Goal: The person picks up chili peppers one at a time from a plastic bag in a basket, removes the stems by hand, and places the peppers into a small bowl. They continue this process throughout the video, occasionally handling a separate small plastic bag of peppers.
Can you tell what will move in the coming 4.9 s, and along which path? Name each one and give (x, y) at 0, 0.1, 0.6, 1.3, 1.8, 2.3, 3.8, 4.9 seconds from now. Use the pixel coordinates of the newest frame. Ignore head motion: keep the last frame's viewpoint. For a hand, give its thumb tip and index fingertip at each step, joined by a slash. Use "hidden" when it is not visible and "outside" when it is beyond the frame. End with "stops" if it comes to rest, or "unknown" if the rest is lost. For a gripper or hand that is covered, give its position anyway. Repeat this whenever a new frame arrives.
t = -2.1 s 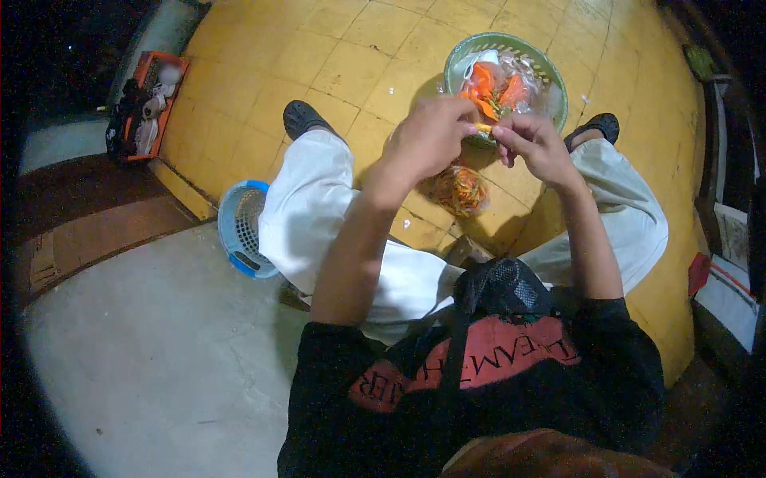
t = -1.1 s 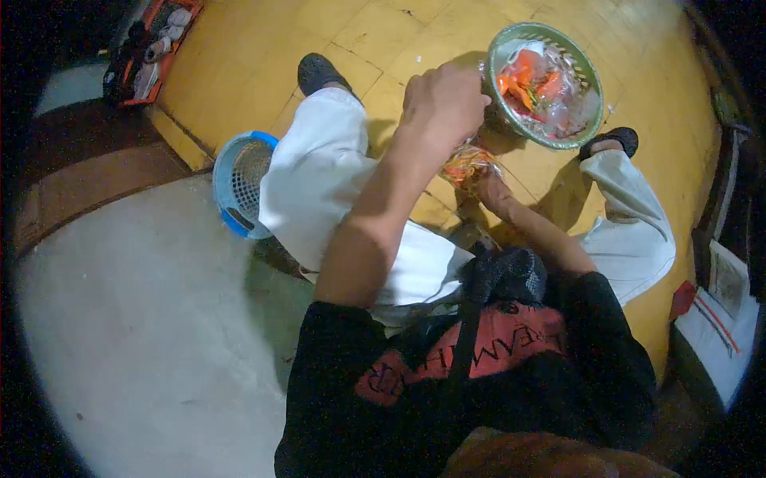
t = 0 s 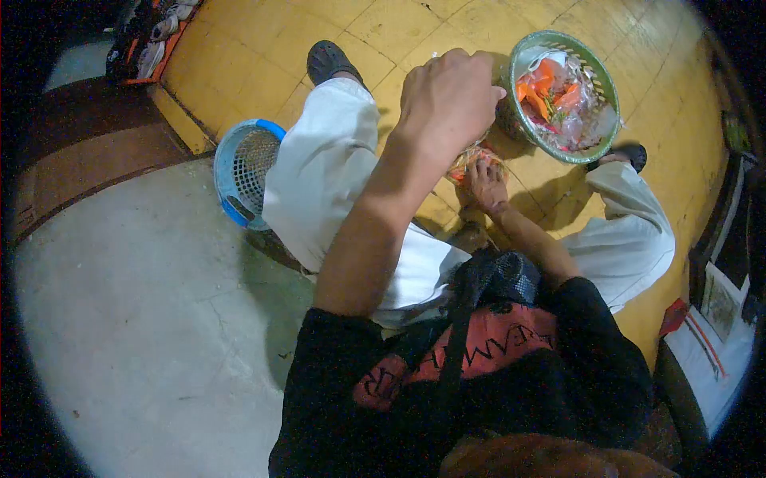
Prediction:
handful of chili peppers: hidden hidden hidden (493, 187) (567, 183) (575, 162) (538, 133) (497, 136)
left hand: (498, 89)/(478, 65) (499, 88)/(479, 65) (514, 89)/(495, 63) (542, 107)/(524, 82) (579, 123)/(584, 171) (577, 114)/(596, 137) (555, 91)/(566, 105) (516, 103)/(522, 124)
right hand: (476, 175)/(475, 157) (476, 177)/(474, 161) (478, 179)/(476, 174) (497, 194)/(496, 177) (587, 197)/(576, 181) (603, 178)/(604, 152) (625, 109)/(620, 95) (604, 104)/(607, 87)

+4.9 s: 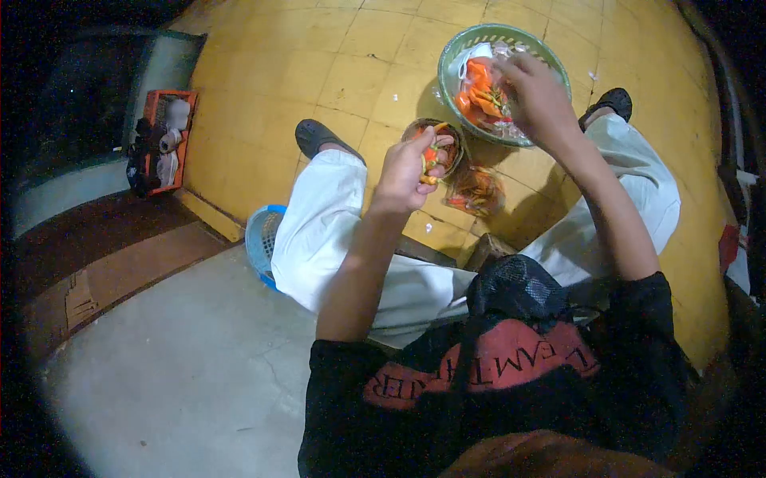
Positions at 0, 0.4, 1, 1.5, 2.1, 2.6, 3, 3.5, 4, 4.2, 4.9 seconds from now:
yellow-orange chili pepper: hidden hidden (460, 118) (430, 129) hidden hidden hidden hidden hidden hidden hidden
orange chili pepper: hidden hidden hidden hidden (439, 122) (442, 128) (434, 137) hidden hidden hidden hidden
left hand: (431, 123)/(450, 136) (441, 121)/(457, 132) (445, 114)/(466, 131) (421, 124)/(426, 145) (431, 123)/(433, 128) (438, 129)/(438, 122) (436, 137)/(427, 134) (434, 129)/(430, 132) (436, 128)/(429, 132) (427, 120)/(423, 127) (429, 125)/(421, 134)
right hand: (511, 76)/(505, 58) (454, 140)/(452, 135) (469, 96)/(479, 95) (496, 88)/(488, 75) (458, 119)/(460, 114) (468, 127)/(465, 122) (480, 127)/(482, 121) (455, 141)/(456, 134) (460, 128)/(463, 121) (447, 139)/(452, 142) (493, 111)/(495, 112)

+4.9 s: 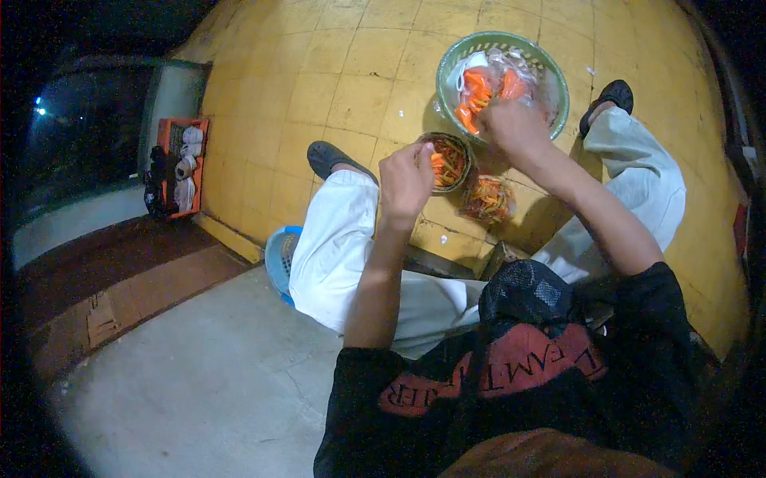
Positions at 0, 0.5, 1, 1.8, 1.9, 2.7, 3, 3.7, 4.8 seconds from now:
handful of chili peppers: hidden (428, 165) (440, 186) (437, 186) (432, 192) hidden hidden hidden hidden
pale green chili pepper: hidden hidden hidden hidden (442, 167) (435, 141) hidden hidden hidden
left hand: (429, 140)/(422, 149) (410, 116)/(444, 133) (422, 120)/(452, 126) (406, 121)/(432, 116) (412, 121)/(445, 124) (433, 144)/(435, 162) (416, 144)/(414, 154) (433, 145)/(427, 150) (440, 129)/(434, 129)
right hand: (490, 120)/(492, 121) (453, 147)/(445, 135) (448, 169)/(442, 158) (447, 168)/(449, 166) (447, 150)/(451, 149) (474, 107)/(482, 100) (455, 158)/(458, 152) (483, 134)/(486, 132) (458, 144)/(467, 141)

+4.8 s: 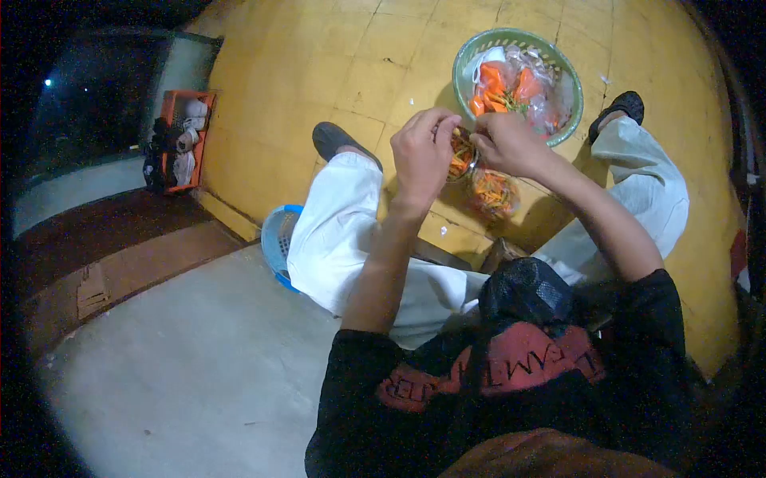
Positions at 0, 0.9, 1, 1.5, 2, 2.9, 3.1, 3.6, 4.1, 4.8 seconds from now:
handful of chili peppers: hidden hidden hidden hidden hidden (495, 184) (498, 180) (480, 149) (468, 138) (474, 131)
left hand: (457, 115)/(450, 115) (398, 110)/(386, 109) (394, 109)/(385, 115) (409, 103)/(397, 103) (411, 105)/(399, 104) (423, 112)/(415, 114) (441, 105)/(440, 117) (465, 99)/(513, 117) (461, 89)/(498, 95) (475, 94)/(506, 96)
right hand: (472, 133)/(481, 131) (492, 195)/(483, 179) (487, 199)/(478, 181) (479, 203)/(472, 191) (481, 203)/(475, 189) (501, 186)/(496, 178) (499, 178)/(490, 172) (484, 157)/(468, 135) (494, 143)/(466, 107) (496, 161)/(482, 150)

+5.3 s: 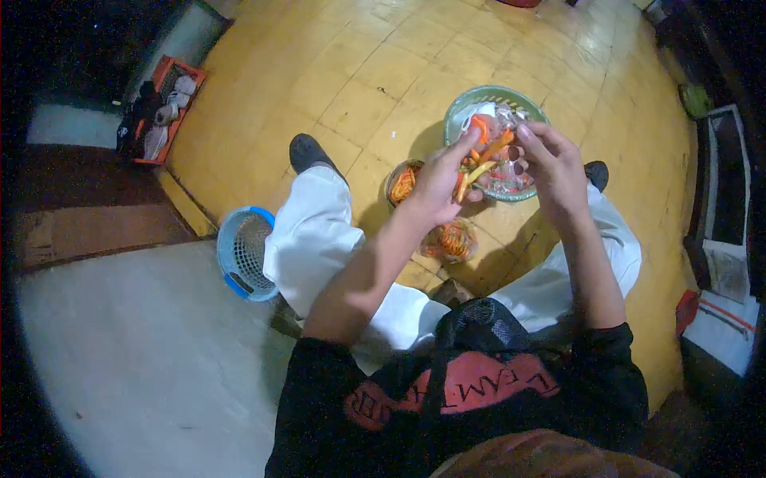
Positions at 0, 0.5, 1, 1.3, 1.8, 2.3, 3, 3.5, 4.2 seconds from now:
handful of chili peppers: (476, 170) (456, 179) (415, 178) (406, 180) (421, 176) (421, 176) (430, 185) (438, 178) (418, 158)
orange chili pepper: hidden hidden hidden hidden hidden hidden hidden (485, 125) (442, 150)
left hand: (473, 125)/(496, 140) (466, 155)/(473, 172) (436, 170)/(434, 187) (424, 176)/(415, 187) (455, 173)/(447, 181) (451, 165)/(450, 180) (423, 131)/(450, 166) (433, 132)/(456, 162) (444, 148)/(439, 153)
right hand: (520, 129)/(513, 126) (488, 144)/(492, 141) (492, 135)/(491, 129) (473, 154)/(473, 143) (464, 144)/(468, 151) (479, 136)/(481, 136) (448, 180)/(445, 166) (488, 128)/(477, 126) (458, 164)/(460, 157)

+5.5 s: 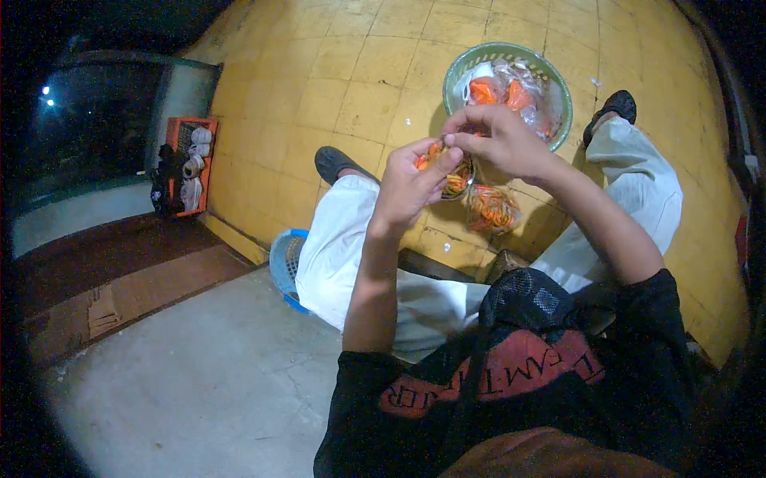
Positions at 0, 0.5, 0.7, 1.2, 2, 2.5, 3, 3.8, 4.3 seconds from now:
handful of chili peppers: (427, 158) (417, 166) (404, 169) (423, 171) (395, 166) (436, 127) (480, 126) (438, 134) (446, 142)
left hand: (453, 147)/(457, 151) (445, 151)/(450, 160) (425, 166)/(414, 162) (447, 172)/(435, 143) (418, 143)/(419, 144) (470, 118)/(453, 91) (505, 130)/(496, 84) (468, 121)/(463, 113) (477, 145)/(459, 109)
right hand: (450, 142)/(447, 133) (454, 111)/(458, 110) (489, 120)/(490, 113) (436, 164)/(430, 149) (443, 129)/(436, 140) (494, 163)/(488, 146) (502, 117)/(497, 103) (497, 94)/(498, 89) (468, 141)/(464, 124)

